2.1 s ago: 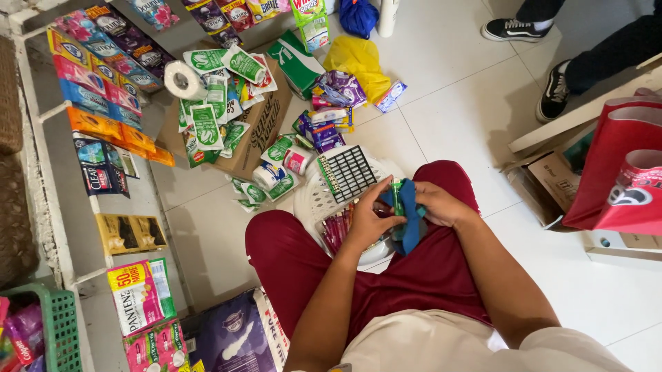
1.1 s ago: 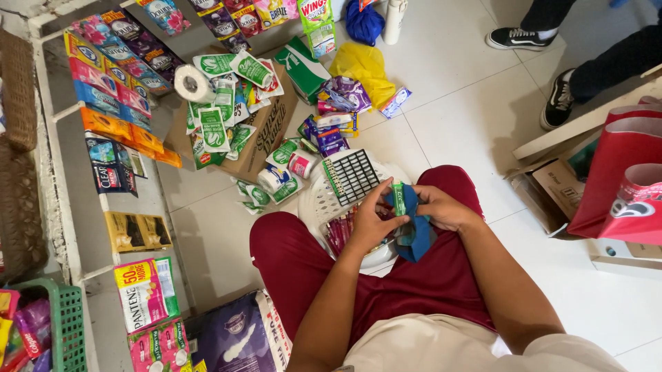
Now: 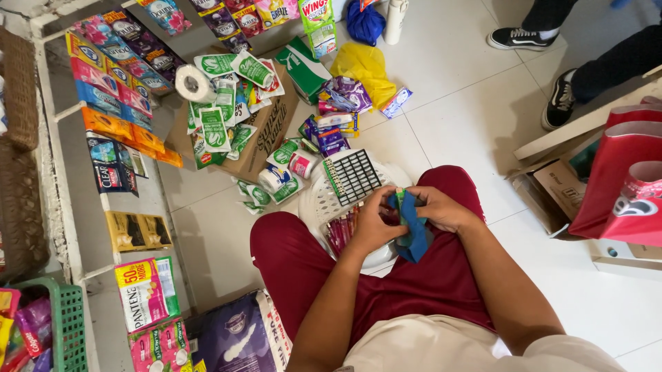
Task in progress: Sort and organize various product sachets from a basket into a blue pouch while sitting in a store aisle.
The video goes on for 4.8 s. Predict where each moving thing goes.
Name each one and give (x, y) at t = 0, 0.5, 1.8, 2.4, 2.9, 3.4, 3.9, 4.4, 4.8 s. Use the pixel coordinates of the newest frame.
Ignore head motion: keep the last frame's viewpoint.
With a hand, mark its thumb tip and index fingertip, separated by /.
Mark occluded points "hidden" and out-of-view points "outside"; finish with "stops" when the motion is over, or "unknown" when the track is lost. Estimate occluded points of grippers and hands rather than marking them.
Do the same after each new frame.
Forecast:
green lighter: (400, 198) (400, 195) (402, 196) (402, 207) (400, 207) (403, 212) (398, 197) stops
right hand: (405, 213)/(396, 198) (401, 210)/(395, 205) (402, 208)/(395, 203) (404, 204)/(398, 205) (399, 208)/(397, 216) (398, 217)/(400, 222) (399, 210)/(400, 213) stops

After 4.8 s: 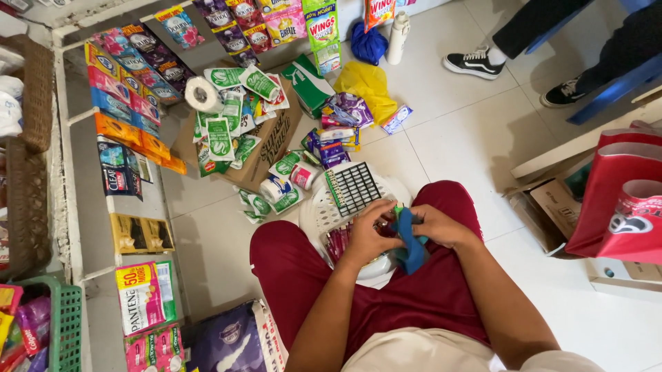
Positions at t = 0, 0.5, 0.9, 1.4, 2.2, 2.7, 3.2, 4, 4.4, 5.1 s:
green lighter: (398, 212) (399, 214) (400, 216) (399, 217) (408, 228) (403, 222) (406, 231) (405, 229) (406, 228) (400, 212)
left hand: (409, 241)/(396, 199) (410, 243)/(395, 203) (410, 244)/(398, 205) (404, 236)/(400, 207) (411, 252)/(403, 209) (410, 245)/(397, 206) (407, 254)/(402, 212) (407, 251)/(400, 211) (409, 250)/(400, 210) (409, 238)/(398, 201)
right hand: (401, 225)/(399, 227) (401, 232)/(400, 231) (402, 230)/(402, 232) (408, 217)/(408, 230) (409, 235)/(412, 237) (407, 232)/(411, 233) (410, 216)/(421, 227) (414, 213)/(416, 220) (416, 217)/(417, 219) (407, 219)/(404, 222)

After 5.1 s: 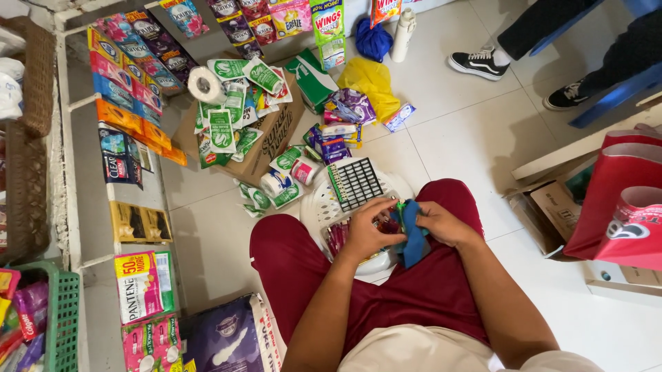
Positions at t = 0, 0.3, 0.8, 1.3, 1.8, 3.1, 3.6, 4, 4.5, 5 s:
green lighter: (400, 211) (399, 212) (365, 207) (274, 261) (342, 202) (377, 201) (379, 200) (379, 198) (380, 201) (380, 204)
blue and gray sock cloth: (413, 235) (412, 237) (416, 227) (401, 262) (420, 238) stops
left hand: (408, 238)/(398, 200) (406, 235)/(395, 199) (380, 223)/(349, 195) (298, 269)/(251, 255) (346, 214)/(336, 197) (378, 207)/(373, 198) (381, 205)/(374, 199) (381, 203)/(374, 198) (381, 206)/(374, 201) (384, 205)/(375, 204)
right hand: (407, 218)/(404, 221) (405, 219)/(399, 221) (402, 211)/(401, 207) (373, 243)/(368, 230) (382, 175)/(383, 171) (391, 205)/(385, 199) (389, 205)/(384, 197) (392, 202)/(384, 195) (393, 205)/(385, 198) (394, 207)/(386, 202)

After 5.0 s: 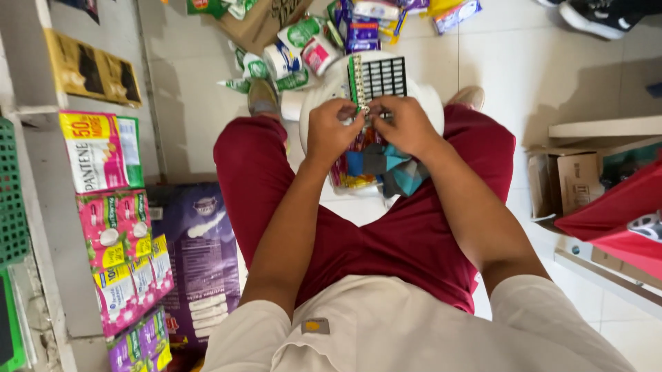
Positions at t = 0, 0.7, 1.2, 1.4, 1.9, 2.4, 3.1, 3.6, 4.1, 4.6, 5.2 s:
blue and gray sock cloth: (385, 167) (385, 167) (385, 167) (385, 167) (385, 167) (385, 167) (385, 167) (403, 165) (353, 160) (269, 183) (264, 185)
black grid lighter tray: (380, 80) (380, 80) (380, 85) (380, 82) (382, 79) (388, 79) (411, 76) (425, 77) (430, 77) (434, 71) (446, 72)
clear plastic tub of lighters: (369, 153) (369, 153) (369, 153) (369, 153) (386, 145) (382, 143) (379, 136) (382, 131) (382, 131) (382, 131) (386, 139)
left hand: (366, 113)/(355, 109) (356, 116)/(354, 107) (358, 119)/(353, 110) (365, 124)/(349, 114) (338, 132)/(348, 122) (340, 127)/(334, 116) (342, 114)/(336, 107) (396, 162)/(394, 143) (285, 110)/(286, 102) (208, 193)/(194, 187) (357, 183)/(368, 118)
right hand: (376, 119)/(370, 109) (376, 128)/(370, 116) (406, 89)/(409, 87) (407, 93)/(411, 89) (411, 82)/(414, 82) (414, 74)/(419, 73) (440, 77)/(440, 72) (455, 87)/(454, 79) (449, 92)/(459, 85) (452, 86)/(453, 84) (465, 81)/(464, 79)

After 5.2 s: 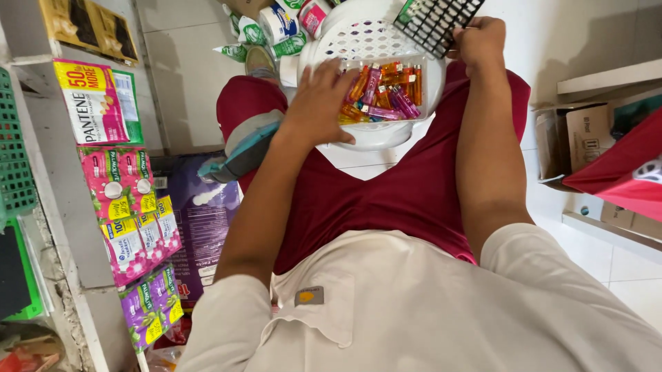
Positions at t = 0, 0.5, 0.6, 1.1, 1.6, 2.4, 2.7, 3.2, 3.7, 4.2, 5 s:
black grid lighter tray: (439, 20) (449, 11) (444, 14) (388, 26) (390, 20) (383, 16) (380, 12) (377, 15) (374, 1) outside (367, 14)
clear plastic tub of lighters: (374, 91) (362, 58) (367, 55) (371, 72) stops
left hand: (347, 141)/(355, 69) (364, 103)/(326, 47) (385, 97)/(331, 55) (360, 72)/(355, 49) (356, 66)/(355, 42) (349, 65)/(345, 43) (351, 66)/(347, 43) (353, 64)/(349, 41) (353, 67)/(351, 45) (358, 70)/(350, 40) (338, 63)/(333, 38)
right hand: (459, 30)/(459, 28) (475, 28)/(474, 19) (472, 35)/(474, 23) (421, 49)/(427, 36) (420, 47)/(416, 43) (409, 51)/(413, 46) (411, 51)/(417, 45) (414, 52)/(419, 52) (388, 60)/(391, 40) (379, 51)/(376, 43) (371, 117)/(384, 111)

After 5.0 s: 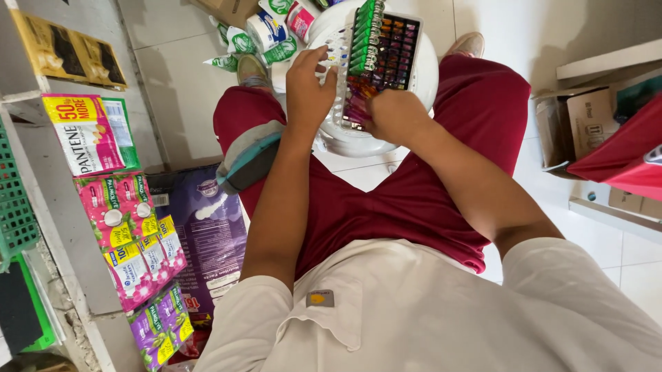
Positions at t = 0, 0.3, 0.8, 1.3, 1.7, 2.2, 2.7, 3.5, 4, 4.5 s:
blue and gray sock cloth: (251, 156) (251, 156) (251, 156) (287, 150) (346, 77) (385, 90) (377, 111) (356, 113) (361, 126) (359, 129)
purple lighter: hidden hidden (320, 129) (242, 104) (263, 97) (297, 83) (346, 64) (337, 67) (340, 72) (343, 72)
left hand: (335, 72)/(328, 48) (326, 73)/(319, 53) (322, 113)/(323, 123) (236, 100)/(245, 83) (349, 65)/(355, 23) (373, 110)/(374, 78) (367, 132)/(323, 33) (362, 138)/(319, 32) (362, 142)/(323, 37) (363, 145)/(327, 40)
right hand: (371, 123)/(384, 116) (378, 120)/(384, 115) (336, 138)/(328, 133) (315, 132)/(311, 124) (366, 110)/(361, 81) (370, 111)/(415, 55) (361, 128)/(368, 83) (360, 123)/(350, 83) (362, 133)/(354, 97) (361, 139)/(351, 104)

